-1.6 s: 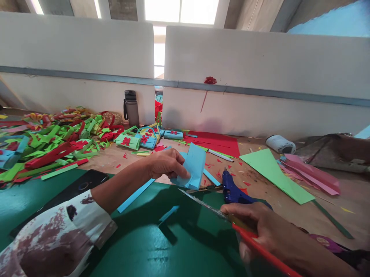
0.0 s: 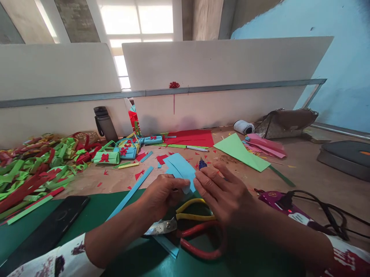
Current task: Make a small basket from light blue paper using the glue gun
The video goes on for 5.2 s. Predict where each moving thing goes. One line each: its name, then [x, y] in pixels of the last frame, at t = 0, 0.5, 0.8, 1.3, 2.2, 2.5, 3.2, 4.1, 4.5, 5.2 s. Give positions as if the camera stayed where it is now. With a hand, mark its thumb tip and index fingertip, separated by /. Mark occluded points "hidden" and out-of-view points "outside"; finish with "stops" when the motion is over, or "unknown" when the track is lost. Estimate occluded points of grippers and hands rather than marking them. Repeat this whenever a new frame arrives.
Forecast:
folded light blue paper: [181, 172] [186, 189] [187, 193] [187, 203] [190, 199] [189, 202] [190, 205] [194, 214] stops
left hand: [193, 183]/[175, 186] [189, 170]/[184, 194] [183, 180]/[195, 173] [177, 188]/[198, 181] [182, 178]/[195, 175] [182, 180]/[198, 180] [183, 184]/[196, 185] [191, 191]/[205, 190] [192, 190]/[208, 190] [198, 195]/[213, 190]
right hand: [205, 192]/[195, 184] [207, 188]/[198, 185] [208, 184]/[199, 186] [210, 189]/[201, 191] [218, 194]/[205, 191] [215, 190]/[204, 188] [214, 189]/[206, 190] [217, 192]/[206, 193] [218, 194]/[206, 195] [219, 195]/[208, 196]

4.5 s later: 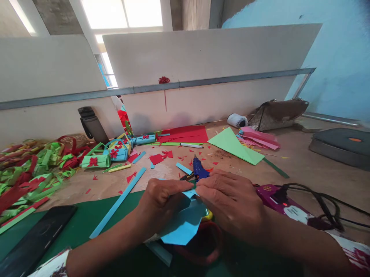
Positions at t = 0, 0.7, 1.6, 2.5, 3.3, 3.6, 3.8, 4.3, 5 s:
folded light blue paper: [185, 219] [185, 221] [185, 221] [182, 217] [178, 215] [179, 215] [178, 214] [177, 214] [179, 218]
left hand: [183, 192]/[200, 191] [189, 197]/[205, 190] [190, 195]/[191, 208] [188, 193]/[195, 199] [190, 197]/[195, 198] [191, 200]/[196, 198] [190, 199]/[196, 197] [188, 195]/[194, 195] [192, 207]/[201, 198]
right hand: [210, 195]/[196, 198] [210, 196]/[198, 199] [203, 191]/[202, 198] [203, 191]/[196, 196] [206, 203]/[194, 198] [207, 208]/[196, 205] [208, 202]/[195, 202] [205, 196]/[195, 199] [205, 203]/[196, 205]

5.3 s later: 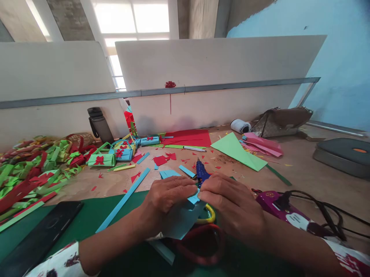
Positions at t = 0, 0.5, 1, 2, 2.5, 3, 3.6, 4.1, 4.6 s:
folded light blue paper: [184, 213] [179, 202] [181, 206] [190, 211] [186, 215] [189, 216] [187, 224] [187, 224] [190, 230]
left hand: [194, 201]/[204, 193] [168, 173]/[174, 170] [171, 174]/[176, 174] [190, 193]/[200, 181] [181, 190]/[198, 190] [185, 196]/[207, 195] [192, 196]/[208, 196] [193, 197]/[207, 195] [196, 202]/[204, 215]
right hand: [212, 201]/[199, 202] [218, 212]/[201, 201] [219, 212]/[205, 200] [212, 193]/[201, 191] [206, 189]/[198, 190] [205, 192]/[200, 194] [203, 197]/[198, 194] [210, 193]/[199, 192] [208, 192]/[200, 196]

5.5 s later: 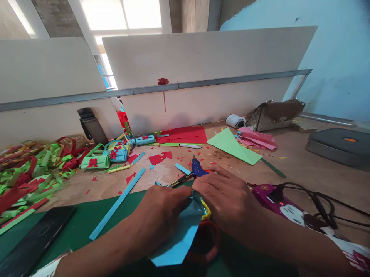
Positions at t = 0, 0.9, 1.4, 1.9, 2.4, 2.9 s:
folded light blue paper: [181, 233] [178, 231] [181, 226] [181, 222] [165, 186] [162, 175]
left hand: [177, 203]/[187, 210] [183, 207]/[189, 201] unknown
right hand: [204, 194]/[194, 197] [206, 200]/[192, 192] [204, 192]/[194, 195] [199, 191]/[195, 198] [210, 161]/[208, 159] unknown

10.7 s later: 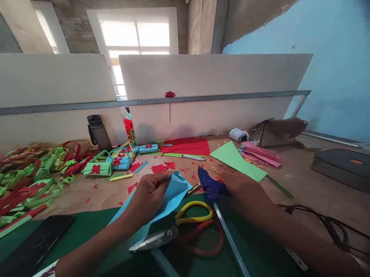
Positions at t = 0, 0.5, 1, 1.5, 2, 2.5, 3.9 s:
folded light blue paper: [172, 195] [179, 209] [183, 225] [184, 230] [183, 231] [183, 232] [180, 232]
dark blue glue gun: [213, 187] [211, 192] [212, 179] stops
left hand: [172, 181]/[176, 191] [179, 190]/[188, 196] [184, 199]/[195, 198] [185, 202]/[199, 200] [182, 203]/[200, 201] [187, 206]/[197, 204] [191, 215]/[195, 210]
right hand: [230, 190]/[214, 173] [214, 188]/[206, 182] [198, 197]/[194, 202] [199, 200]/[195, 204] [200, 201]/[197, 207] [207, 198]/[200, 208] [207, 207]/[198, 210]

